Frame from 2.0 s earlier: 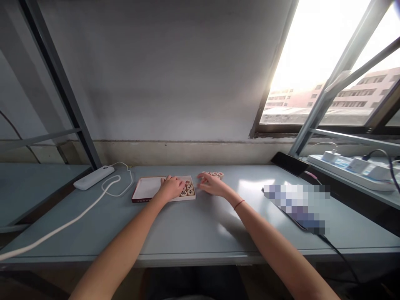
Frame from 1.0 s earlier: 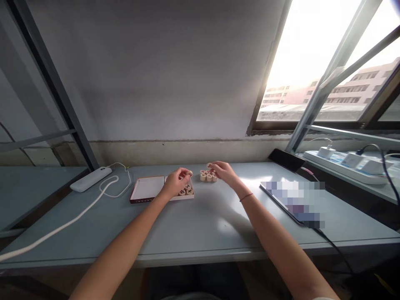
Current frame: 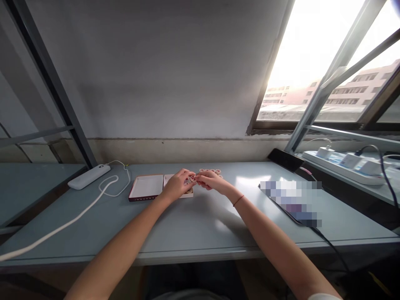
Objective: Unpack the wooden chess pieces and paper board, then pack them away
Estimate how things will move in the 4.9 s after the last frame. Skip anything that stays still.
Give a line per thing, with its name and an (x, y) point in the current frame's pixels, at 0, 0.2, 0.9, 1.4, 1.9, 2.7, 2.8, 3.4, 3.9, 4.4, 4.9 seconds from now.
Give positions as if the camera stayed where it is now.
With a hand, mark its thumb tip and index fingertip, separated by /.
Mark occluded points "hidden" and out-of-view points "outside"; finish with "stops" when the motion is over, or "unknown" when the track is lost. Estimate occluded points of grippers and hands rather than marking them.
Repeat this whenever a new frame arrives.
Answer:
round wooden chess piece: (193, 178) (206, 169) (221, 176) stops
round wooden chess piece: hidden hidden hidden hidden hidden (188, 178) (192, 179) (205, 185) (201, 184) stops
round wooden chess piece: hidden hidden hidden hidden hidden hidden hidden (185, 175) (199, 177) (203, 181) (202, 181)
left hand: (196, 183)/(196, 176) (194, 183)/(193, 173) (190, 181)/(191, 177) (173, 175)/(173, 180) (171, 184)/(167, 190) (186, 176)/(186, 176) (192, 178)/(191, 178) (189, 179)/(189, 173) (196, 182)/(195, 173) (191, 181)/(191, 178) (188, 180)/(189, 179)
right hand: (195, 178)/(199, 184) (210, 170)/(213, 174) (219, 181)/(227, 183) (198, 184)/(199, 177) (185, 198)/(190, 184) (191, 181)/(190, 181) (191, 181)/(191, 184) (205, 183)/(213, 188) (200, 176)/(208, 182) (202, 183)/(212, 189) (200, 187)/(208, 190)

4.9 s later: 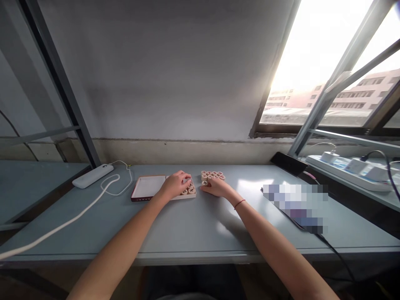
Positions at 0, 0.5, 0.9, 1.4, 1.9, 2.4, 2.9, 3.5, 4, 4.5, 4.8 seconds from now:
round wooden chess piece: hidden hidden hidden hidden hidden (208, 170) (212, 185) stops
round wooden chess piece: hidden hidden hidden hidden hidden (186, 171) (190, 173) (211, 182) stops
left hand: (190, 181)/(191, 180) (178, 173)/(179, 174) (176, 180)/(174, 186) (177, 184)/(173, 192) (182, 175)/(181, 176) (186, 170)/(187, 167) (193, 178)/(192, 171) (194, 184)/(196, 175) (193, 184)/(195, 178) (192, 184)/(194, 179) (190, 182)/(192, 179)
right hand: (202, 188)/(210, 192) (202, 185)/(210, 189) (203, 185)/(212, 189) (182, 196)/(188, 182) (187, 185)/(189, 177) (209, 171)/(208, 174) (210, 181)/(220, 185) (210, 180)/(219, 186) (206, 189)/(219, 192) unknown

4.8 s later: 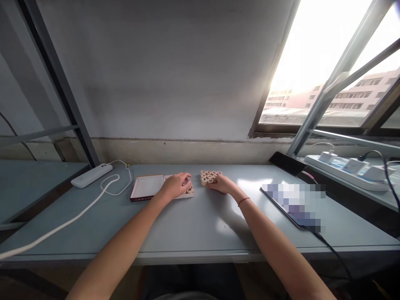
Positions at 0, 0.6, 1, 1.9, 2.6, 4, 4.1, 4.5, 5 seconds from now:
round wooden chess piece: hidden hidden hidden (193, 180) (217, 184) stops
round wooden chess piece: hidden hidden hidden hidden (187, 175) (217, 180) stops
left hand: (189, 182)/(191, 179) (185, 180)/(183, 185) (184, 182)/(182, 190) (193, 176)/(195, 173) (191, 179)/(191, 173) (190, 179)/(193, 178) (186, 178)/(188, 179) (188, 182)/(185, 189) (193, 178)/(193, 179)
right hand: (208, 186)/(215, 190) (206, 186)/(213, 189) (187, 199)/(189, 184) (193, 183)/(197, 189) (214, 183)/(225, 188) (218, 188)/(224, 189) (218, 187)/(224, 189) (190, 199)/(194, 188) (196, 183)/(197, 184)

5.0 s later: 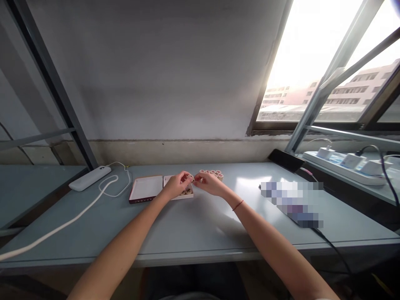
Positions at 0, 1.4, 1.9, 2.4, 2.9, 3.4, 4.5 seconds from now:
round wooden chess piece: (193, 179) (222, 183) stops
round wooden chess piece: (186, 178) (216, 173) (223, 179) stops
left hand: (192, 178)/(191, 178) (200, 187)/(200, 176) (196, 187)/(199, 181) (197, 189)/(199, 183) (196, 189)/(198, 185) (195, 190)/(198, 186) (173, 187)/(168, 194)
right hand: (194, 182)/(196, 184) (214, 173)/(222, 179) (222, 180)/(230, 185) (219, 184)/(228, 188) (220, 187)/(230, 189) (223, 184)/(226, 182) (188, 197)/(189, 182)

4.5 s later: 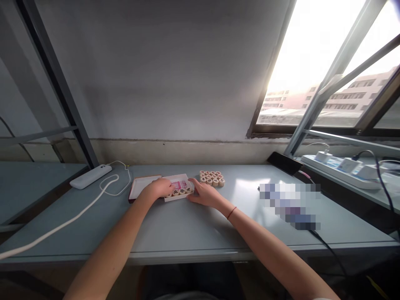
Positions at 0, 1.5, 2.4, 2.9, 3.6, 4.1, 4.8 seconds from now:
round wooden chess piece: hidden (186, 173) (205, 184) (204, 184) (204, 184) hidden hidden
left hand: (174, 187)/(169, 194) (189, 175)/(187, 170) (195, 185)/(196, 180) (190, 197)/(190, 188) (188, 198)/(187, 190) (178, 200)/(172, 196) (180, 195)/(178, 195)
right hand: (189, 197)/(189, 182) (204, 185)/(212, 192) (204, 183)/(212, 189) (202, 189)/(212, 192) (204, 188)/(212, 192) (190, 198)/(190, 190) (191, 197)/(190, 190)

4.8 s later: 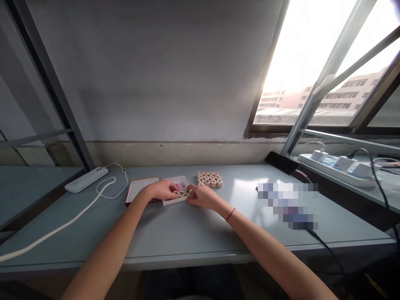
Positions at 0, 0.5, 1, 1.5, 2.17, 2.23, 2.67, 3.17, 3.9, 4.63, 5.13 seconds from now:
round wooden chess piece: (177, 192) (188, 184) (211, 188) (210, 189) stops
round wooden chess piece: hidden hidden (184, 179) (194, 188) (209, 187) (208, 187) (208, 187) (208, 186) hidden hidden hidden
left hand: (178, 198)/(176, 197) (190, 185)/(189, 183) (186, 185)/(189, 179) (199, 192)/(199, 186) (191, 191)/(192, 176) (191, 192)/(192, 176) (190, 192)/(191, 178) (191, 193)/(192, 182) unknown
right hand: (189, 199)/(188, 192) (188, 191)/(190, 193) (214, 191)/(220, 193) (198, 189)/(202, 194) (208, 187)/(216, 192) (208, 187)/(216, 193) (208, 194)/(219, 193) (208, 192)/(214, 194) (204, 193)/(212, 193) (189, 199)/(189, 193) (191, 197)/(188, 188)

